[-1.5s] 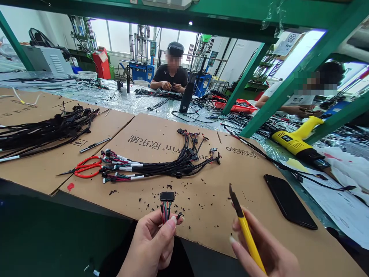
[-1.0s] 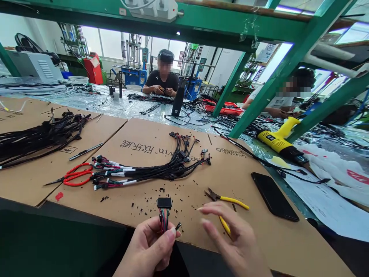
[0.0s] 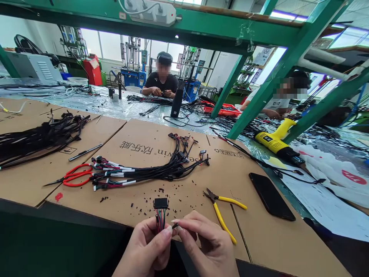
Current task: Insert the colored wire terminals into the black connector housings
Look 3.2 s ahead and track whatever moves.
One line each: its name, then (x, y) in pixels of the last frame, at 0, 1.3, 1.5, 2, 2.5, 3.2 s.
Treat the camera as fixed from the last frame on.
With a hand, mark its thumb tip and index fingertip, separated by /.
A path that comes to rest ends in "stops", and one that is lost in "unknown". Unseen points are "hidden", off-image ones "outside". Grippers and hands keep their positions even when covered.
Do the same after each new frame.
colored wire harness with black connector: (161, 213) (164, 216) (160, 214) (160, 212) (164, 208) (172, 211)
left hand: (171, 225)/(171, 236) (174, 227)/(174, 237) (175, 229)/(172, 231) (169, 220)/(168, 232) (173, 218)/(176, 222) (177, 219)/(169, 233)
right hand: (177, 229)/(168, 228) (173, 227)/(164, 228) (173, 228)/(164, 231) (167, 220)/(166, 228) (180, 213)/(177, 213) (185, 222)/(174, 225)

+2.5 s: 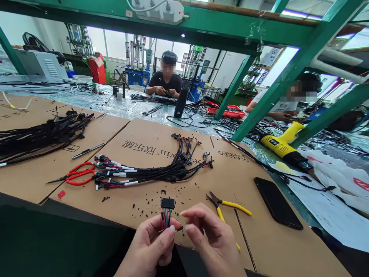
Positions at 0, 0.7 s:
colored wire harness with black connector: (167, 212) (175, 216)
left hand: (176, 224)/(179, 227) (181, 225)/(171, 238)
right hand: (184, 219)/(181, 218) (189, 227)/(177, 231)

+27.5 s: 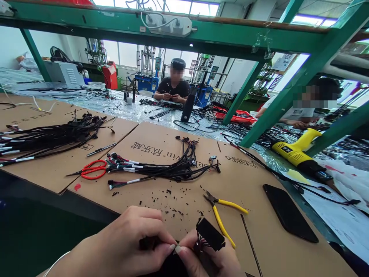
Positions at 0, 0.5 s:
left hand: (163, 237)/(167, 251) (165, 234)/(173, 241)

